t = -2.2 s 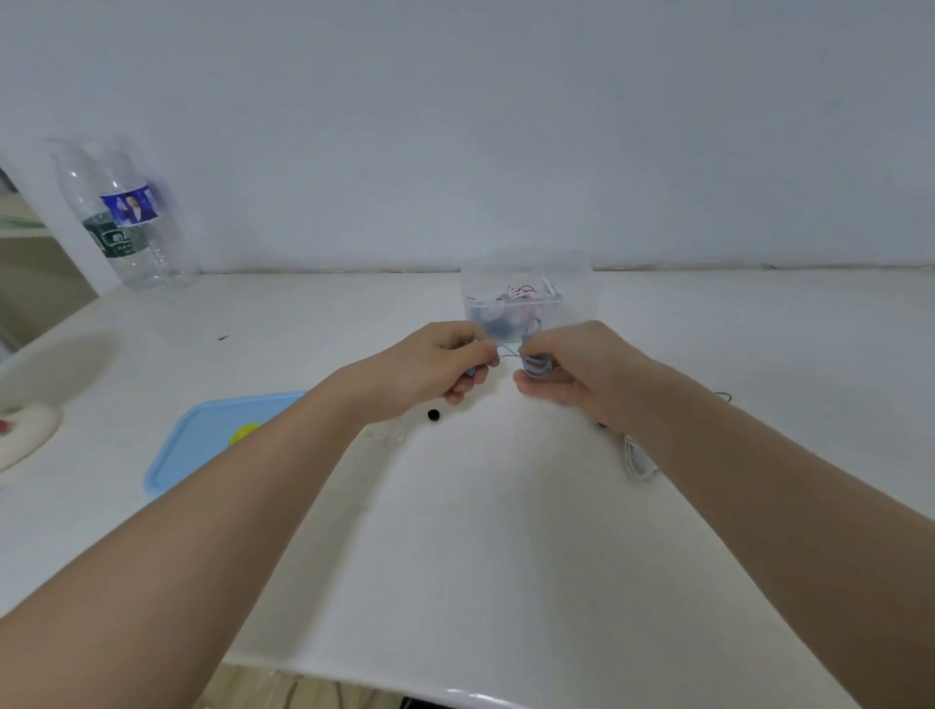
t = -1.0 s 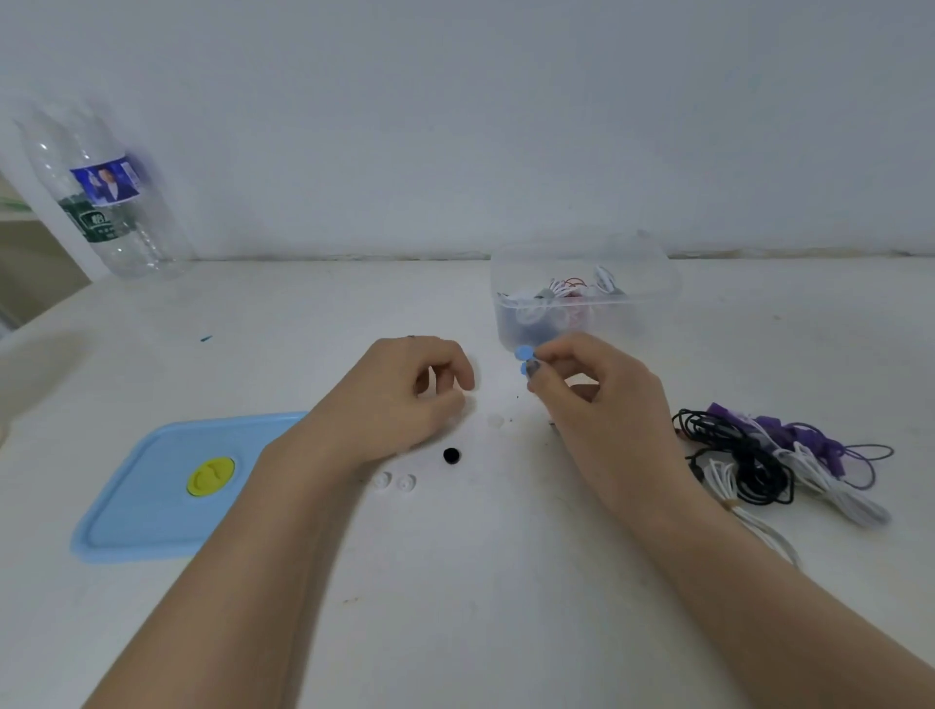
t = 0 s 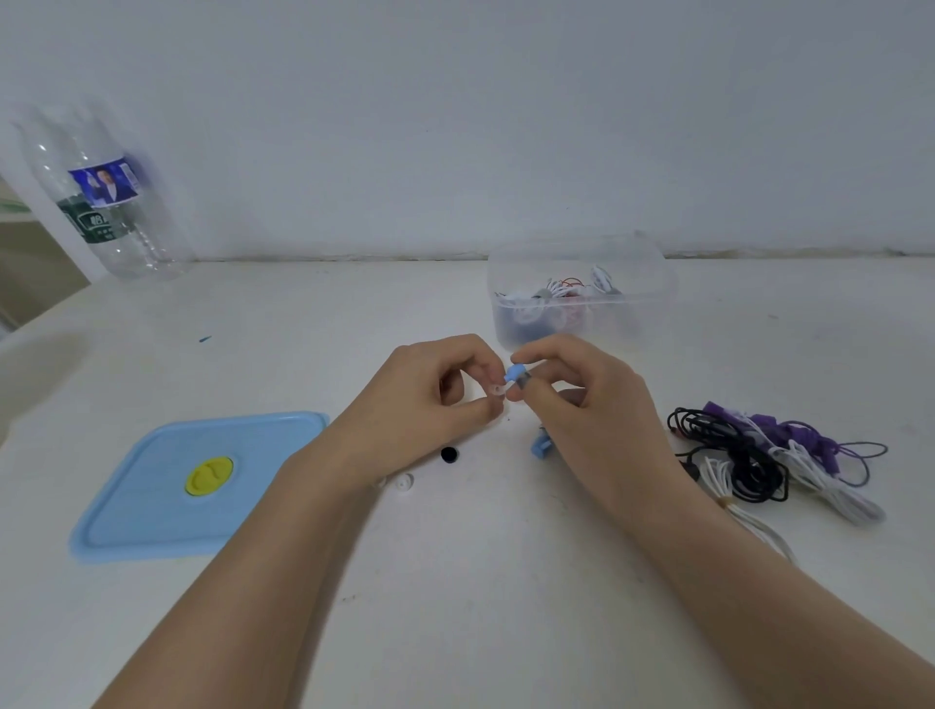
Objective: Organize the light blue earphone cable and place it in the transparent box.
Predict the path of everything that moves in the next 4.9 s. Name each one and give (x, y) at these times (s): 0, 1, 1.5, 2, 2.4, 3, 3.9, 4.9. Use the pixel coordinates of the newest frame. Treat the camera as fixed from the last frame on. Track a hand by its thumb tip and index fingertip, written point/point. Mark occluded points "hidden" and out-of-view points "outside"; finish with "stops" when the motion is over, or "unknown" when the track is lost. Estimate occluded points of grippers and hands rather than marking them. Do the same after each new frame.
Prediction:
light blue earphones: (545, 439) (548, 442) (551, 440) (579, 447) (587, 450) stops
translucent ear tip: (498, 390) (499, 383) (500, 386) hidden hidden hidden (514, 377) hidden
left hand: (496, 401)/(500, 391) (497, 394)/(500, 380) (500, 397)/(508, 379) (509, 402)/(509, 378) (517, 403)/(513, 379) (516, 394)/(512, 375) (508, 390)/(511, 371) (525, 381)/(522, 377)
right hand: (527, 376)/(513, 365) (522, 378)/(510, 371) (523, 383)/(521, 385) (531, 384)/(521, 384) (536, 390)/(521, 390) (534, 380)/(522, 381) (532, 369)/(530, 367) (542, 370)/(540, 386)

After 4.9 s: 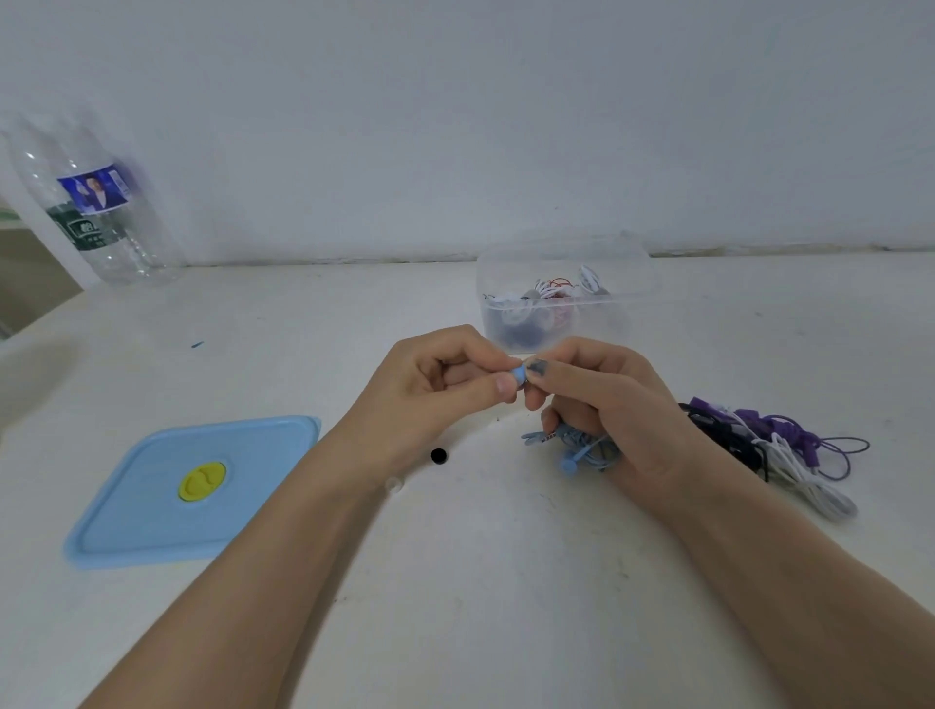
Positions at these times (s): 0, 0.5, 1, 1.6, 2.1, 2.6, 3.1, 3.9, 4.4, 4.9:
left hand: (511, 382)/(509, 378) (516, 375)/(520, 366) (502, 380)/(506, 369) (501, 383)/(504, 370) (501, 379)/(507, 369) (504, 386)/(505, 375) (515, 382)/(511, 378) (524, 361)/(519, 360) (499, 365)/(495, 374) (501, 364)/(500, 372)
right hand: (528, 371)/(526, 387) (534, 360)/(521, 373) (533, 362)/(525, 362) (529, 361)/(524, 363) (527, 368)/(524, 369) (527, 374)/(537, 386) (536, 370)/(545, 384) (539, 353)/(536, 368) (521, 358)/(528, 378) (526, 354)/(518, 370)

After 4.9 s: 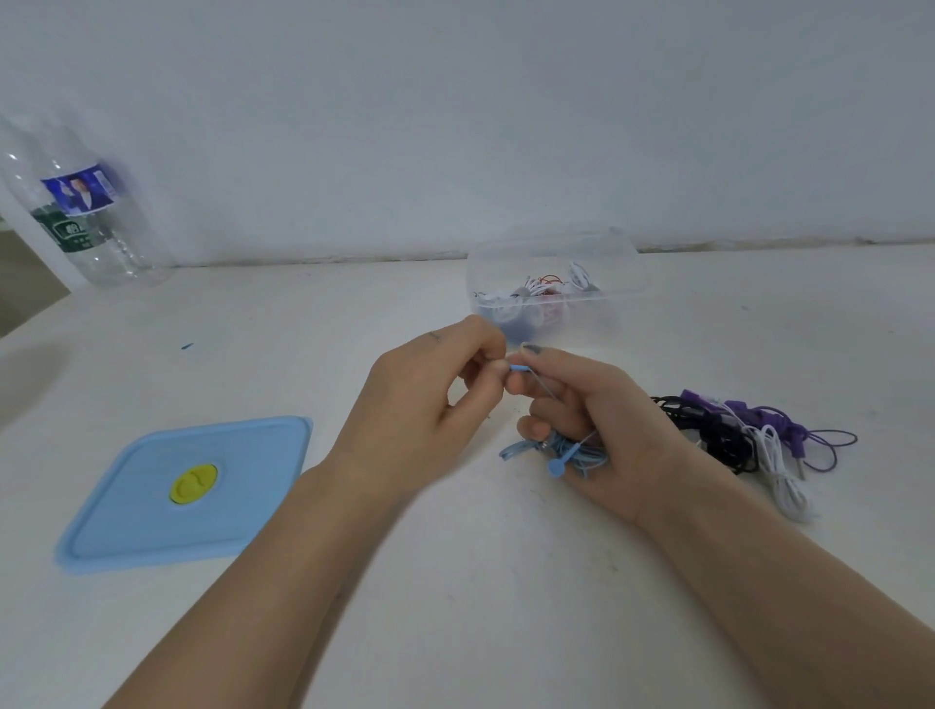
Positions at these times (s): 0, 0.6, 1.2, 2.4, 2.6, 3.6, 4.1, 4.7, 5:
light blue earphones: (564, 452) (559, 451) (552, 449) (551, 444) (555, 411) (546, 433) (564, 425) (548, 430) (547, 431)
left hand: (490, 362)/(490, 370) (485, 371)/(490, 367) (483, 347)/(488, 367) (492, 343)/(492, 350) (505, 372)/(491, 379) (505, 388)/(504, 395) (567, 481)/(543, 449) (500, 368)/(487, 357) (504, 381)/(486, 371)
right hand: (516, 352)/(508, 367) (509, 361)/(496, 369) (501, 367)/(503, 365) (511, 361)/(489, 355) (545, 334)/(530, 322) (525, 352)/(509, 333) (546, 337)/(530, 324) (508, 361)/(501, 374) (500, 367)/(499, 371)

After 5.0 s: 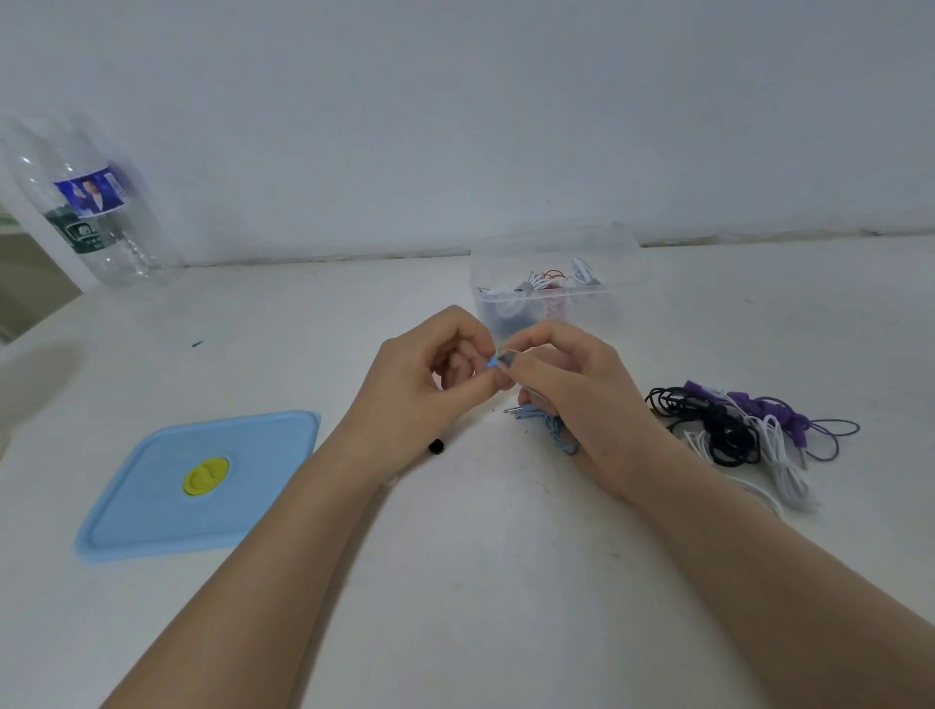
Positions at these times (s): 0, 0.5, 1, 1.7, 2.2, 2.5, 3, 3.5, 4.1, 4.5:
translucent ear tip: hidden (479, 411) (483, 367) (488, 367) hidden hidden hidden hidden hidden hidden
left hand: (508, 374)/(490, 363) (473, 419)/(481, 406) (477, 375)/(474, 371) (480, 379)/(488, 369) (491, 370)/(496, 363) (481, 378)/(491, 365) (492, 372)/(490, 359) (498, 353)/(495, 349) (500, 357)/(502, 349) (496, 361)/(487, 366)
right hand: (504, 360)/(503, 363) (520, 353)/(509, 350) (507, 366)/(502, 353) (504, 364)/(502, 359) (510, 366)/(511, 366) (511, 369)/(508, 369) (514, 367)/(505, 366) (513, 347)/(510, 365) (514, 337)/(507, 359) (508, 340)/(492, 348)

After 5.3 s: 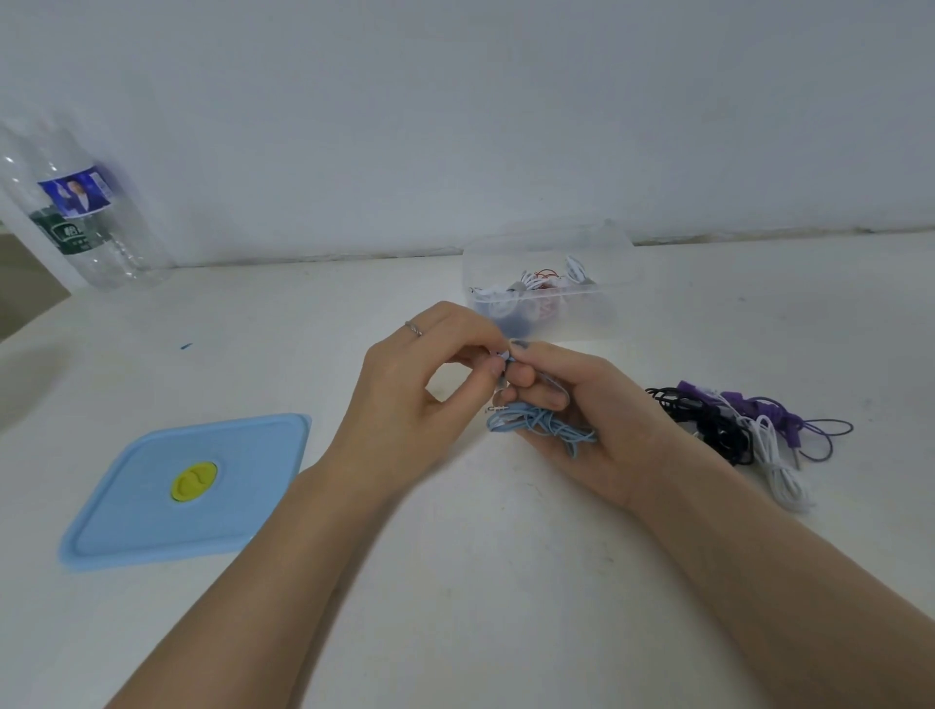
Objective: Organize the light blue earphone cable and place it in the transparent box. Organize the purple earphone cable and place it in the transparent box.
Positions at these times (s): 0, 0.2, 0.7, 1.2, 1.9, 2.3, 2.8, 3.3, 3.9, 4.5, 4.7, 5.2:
light blue earphones: (539, 422) (540, 423) (539, 424) (544, 418) (542, 425) (539, 405) (589, 234) (584, 278) stops
purple earphones: (760, 409) (760, 409) (760, 409) (760, 409) (760, 409) (760, 409) (760, 409) (760, 409) (774, 416) (773, 436) (796, 435) (790, 367)
black earphones: (711, 424) (711, 424) (711, 424) (711, 424) (711, 424) (711, 424) (711, 424) (711, 424) (711, 424) (705, 465) (701, 470) (690, 467)
white coiled cable: (776, 465) (776, 465) (776, 465) (776, 465) (776, 465) (776, 465) (776, 465) (776, 465) (776, 465) (776, 465) (776, 465) (685, 392)
left hand: (484, 355)/(497, 352) (488, 353)/(493, 348) (495, 362)/(485, 357) (495, 354)/(504, 348) (486, 359)/(491, 352) (490, 331)/(495, 336) (542, 214)/(535, 201) (553, 267)/(556, 250) (636, 368)/(638, 343) (676, 458)/(690, 421) (670, 455)/(649, 431) (735, 422)/(674, 366)
right hand: (508, 348)/(524, 371) (508, 347)/(521, 368) (506, 348)/(521, 373) (515, 338)/(524, 358) (510, 345)/(515, 365) (514, 323)/(512, 332) (559, 172)/(546, 198) (589, 219)/(582, 239) (709, 411)/(683, 388) (733, 444)/(712, 404) (760, 443)/(747, 420) (753, 350)/(725, 368)

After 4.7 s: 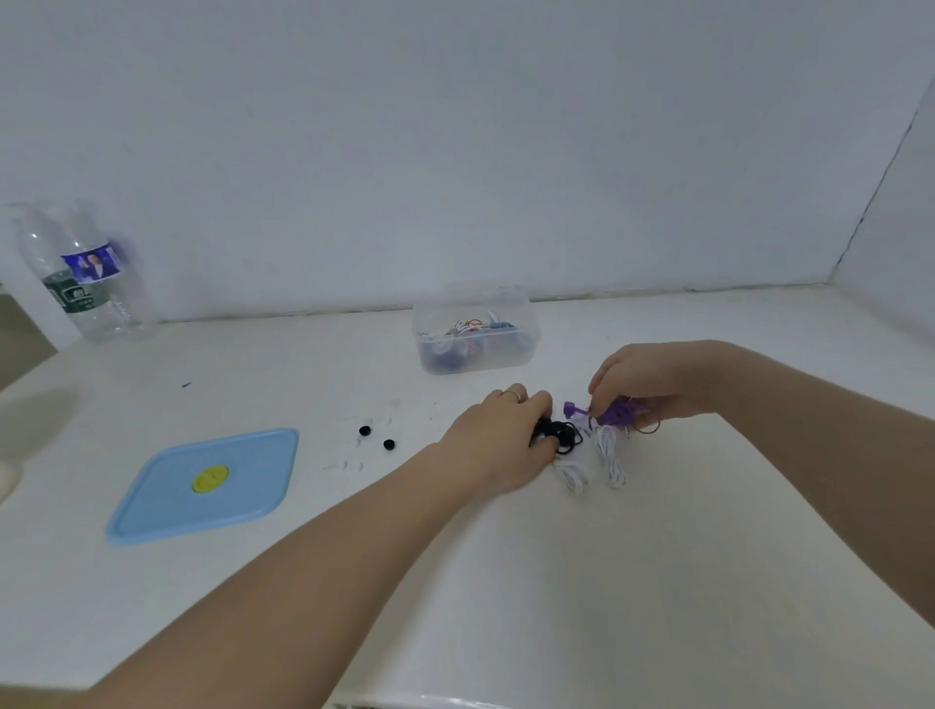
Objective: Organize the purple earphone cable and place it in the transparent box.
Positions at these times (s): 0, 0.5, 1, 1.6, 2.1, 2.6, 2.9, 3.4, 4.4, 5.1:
purple earphones: (614, 412) (606, 371) (569, 353) (452, 394) (445, 408) (455, 398) (451, 399) (459, 395) stops
white coiled cable: (611, 456) (559, 394) (547, 406) stops
translucent ear tip: hidden hidden hidden hidden hidden hidden (397, 383) (429, 378) stops
left hand: (550, 434)/(540, 422) (580, 407)/(551, 378) (508, 367)/(523, 366) (382, 388)/(402, 391) (332, 410)/(356, 403) (368, 422)/(371, 420) (392, 387)/(388, 383) (425, 381)/(423, 376) stops
right hand: (599, 421)/(594, 408) (588, 363)/(580, 377) (544, 341)/(536, 360) (428, 372)/(419, 384) (431, 385)/(419, 379) (440, 374)/(430, 370) (435, 376)/(429, 375) (443, 373)/(436, 374) stops

